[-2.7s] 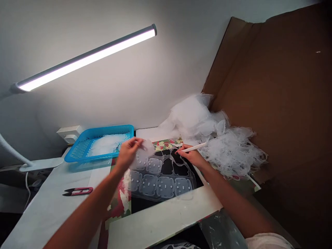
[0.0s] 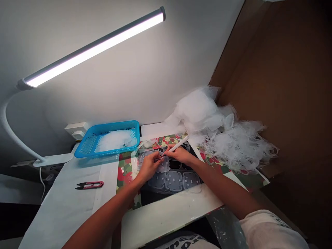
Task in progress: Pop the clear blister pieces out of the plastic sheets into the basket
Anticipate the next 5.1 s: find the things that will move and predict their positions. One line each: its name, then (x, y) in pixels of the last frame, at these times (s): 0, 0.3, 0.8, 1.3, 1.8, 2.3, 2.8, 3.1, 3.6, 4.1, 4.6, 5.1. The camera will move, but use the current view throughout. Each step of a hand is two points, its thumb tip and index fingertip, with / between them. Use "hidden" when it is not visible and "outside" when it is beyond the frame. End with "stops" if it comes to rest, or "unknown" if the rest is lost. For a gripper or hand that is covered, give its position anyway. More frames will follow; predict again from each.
white pen-like tool: (177, 145) (179, 143) (169, 152) (163, 159) (162, 160) (183, 140) (176, 156) (174, 146) (171, 142) (184, 142) stops
clear blister piece: (163, 164) (163, 165) (124, 145) hidden hidden hidden hidden hidden hidden hidden hidden hidden
clear blister piece: (146, 158) (146, 158) (146, 158) (146, 158) (148, 159) (166, 144) (153, 159) (154, 163) (152, 163) (152, 163) (151, 160) (150, 160)
left hand: (165, 159)/(160, 163) (163, 161)/(158, 165) (131, 146)/(133, 144) (158, 184)/(153, 167) (154, 182)/(151, 168) (154, 184)/(150, 170) (154, 151)/(160, 155) (158, 165)/(158, 156) (154, 159)/(158, 157) (150, 158)/(155, 154) (130, 151)/(150, 147) (128, 151)/(149, 146)
right hand: (164, 153)/(169, 155) (169, 148)/(172, 150) (155, 156)/(159, 159) (152, 164)/(156, 165) (153, 165)/(156, 167) (172, 138)/(173, 141) (160, 160)/(162, 162) (158, 152)/(162, 154) (160, 146)/(165, 149) (168, 144)/(170, 147) (170, 144)/(174, 147) (170, 145)/(174, 148)

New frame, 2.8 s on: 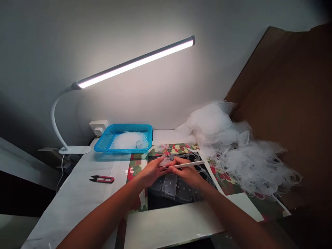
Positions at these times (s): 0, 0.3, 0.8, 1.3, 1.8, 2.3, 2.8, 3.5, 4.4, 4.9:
white pen-like tool: (187, 165) (186, 154) (182, 150) (196, 152) (199, 153) (198, 153) (190, 164) hidden (170, 209) (158, 215)
red and black thread snips: (103, 179) (103, 179) (103, 179) (103, 179) (103, 179) (103, 179) (103, 179) (97, 181) (148, 177) (149, 176)
clear blister piece: (166, 163) (165, 167) (164, 167) (164, 167) (163, 164) (162, 163) (159, 158) (98, 195) (117, 175) (125, 175)
left hand: (166, 156)/(171, 161) (168, 170)/(169, 161) (165, 163)/(168, 163) (162, 162)/(166, 159) (144, 152)/(162, 151) (143, 152)/(161, 151) (161, 160)/(158, 148) (116, 191)/(113, 188) (128, 172)/(129, 174) (138, 175)/(138, 176)
right hand: (171, 165)/(172, 168) (170, 157)/(173, 160) (172, 152)/(176, 156) (179, 151)/(181, 154) (182, 152)/(184, 155) (182, 152)/(185, 156) (171, 162)/(172, 167) (101, 190)/(102, 189) (146, 184)/(147, 170) (149, 183)/(147, 169)

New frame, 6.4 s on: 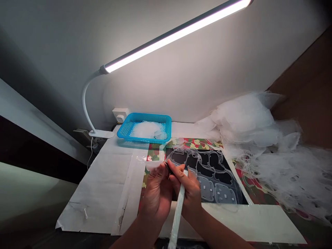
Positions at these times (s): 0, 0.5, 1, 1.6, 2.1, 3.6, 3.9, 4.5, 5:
white pen-like tool: (178, 211) (180, 211) (183, 211) (196, 211) (190, 212) (188, 213) (203, 213) (143, 190) (191, 176)
red and black thread snips: (170, 168) (170, 169) (170, 168) (175, 165) (172, 169) (172, 170) (178, 167) (137, 173) (126, 186)
clear blister piece: (154, 165) (153, 165) (152, 164) (150, 165) (152, 166) (151, 167) (150, 167) (114, 136) (149, 125)
left hand: (166, 165)/(166, 165) (165, 165)/(165, 165) (164, 166)/(164, 163) (164, 165)/(163, 166) (165, 166)/(161, 168) (167, 166)/(163, 166) (167, 165)/(162, 166) (130, 141)/(120, 136) (157, 130)/(157, 125)
right hand: (173, 177)/(170, 162) (174, 177)/(170, 162) (174, 177)/(169, 163) (179, 171)/(173, 159) (175, 178)/(169, 165) (176, 178)/(170, 165) (181, 173)/(175, 161) (137, 179)/(133, 171) (185, 159)/(183, 156)

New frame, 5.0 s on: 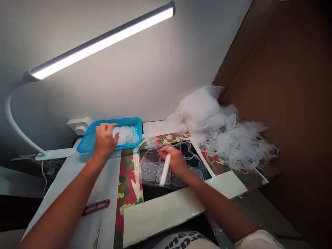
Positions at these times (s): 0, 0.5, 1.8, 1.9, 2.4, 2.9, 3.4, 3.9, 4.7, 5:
white pen-like tool: (165, 170) (188, 142) (204, 173) (204, 175) (226, 158) (228, 176) (212, 149) (211, 150) (209, 163) (213, 172)
clear die-cut plastic sheet: (170, 163) (172, 158) (170, 155) (170, 155) (171, 155) (170, 153) (170, 155) (168, 151) stops
clear blister piece: (195, 174) (195, 174) (187, 164) (187, 165) (198, 152) (193, 159) (186, 163) (182, 159) (173, 161) (175, 162)
left hand: (125, 135)/(125, 130) (142, 156)/(148, 148) (180, 189)/(187, 175) (179, 188)/(187, 175) (177, 189)/(187, 176) (184, 147)/(185, 159) (189, 159)/(185, 159) (179, 153)/(174, 156) (177, 160)/(169, 155) (178, 163)/(172, 156)
right hand: (158, 156)/(156, 154) (187, 137)/(183, 132) (190, 174)/(194, 176) (190, 174)/(194, 178) (207, 152)/(208, 157) (203, 166)/(204, 170) (196, 153)/(198, 157) (197, 149)/(202, 154) (189, 163)/(192, 167) (189, 164)/(189, 168)

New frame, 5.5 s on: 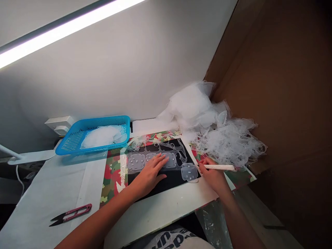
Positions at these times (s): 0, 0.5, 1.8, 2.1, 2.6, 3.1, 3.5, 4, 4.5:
white pen-like tool: (217, 167) (188, 165) (201, 141) (204, 156) (190, 144) (182, 145) (188, 145) (195, 150) (185, 158)
clear blister piece: (169, 160) (169, 160) (177, 144) (173, 154) (165, 161) (165, 161) (158, 159) (155, 158) (100, 134)
left hand: (167, 178)/(170, 161) (163, 186)/(167, 171) (161, 188)/(167, 173) (162, 155)/(166, 163) (170, 160)/(167, 159) (169, 158)/(168, 161) (158, 152)/(153, 154) (156, 151)/(154, 153) (109, 129)/(107, 125)
right hand: (199, 163)/(202, 169) (173, 169)/(176, 172) (184, 142)/(187, 147) (182, 155)/(184, 160) (173, 150)/(177, 154) (172, 151)/(175, 153) (177, 150)/(180, 152) (176, 151)/(179, 156) (171, 163)/(173, 167)

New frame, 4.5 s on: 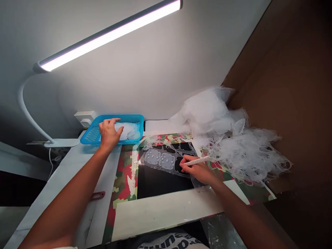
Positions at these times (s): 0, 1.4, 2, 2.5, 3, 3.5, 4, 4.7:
white pen-like tool: (196, 161) (205, 147) (195, 148) (183, 147) (191, 145) (187, 170) (184, 167) (179, 170)
clear die-cut plastic sheet: (168, 156) (167, 152) (166, 152) (167, 150) (170, 151) (172, 150) (169, 154) (173, 154)
clear blister piece: (167, 161) (178, 145) (167, 166) (170, 167) (162, 168) (160, 167) (119, 133) hidden
left hand: (126, 125)/(125, 122) (158, 185)/(164, 171) (175, 161)/(168, 161) (171, 161)/(166, 164) (161, 161)/(158, 161) (160, 160)/(160, 156) (134, 139)/(135, 136) (160, 185)/(163, 173)
right hand: (181, 164)/(183, 169) (188, 145)/(190, 150) (176, 152)/(180, 157) (172, 153)/(175, 155) (178, 148)/(181, 151) (174, 162)/(175, 165) (169, 168)/(170, 170) (167, 171)/(170, 175)

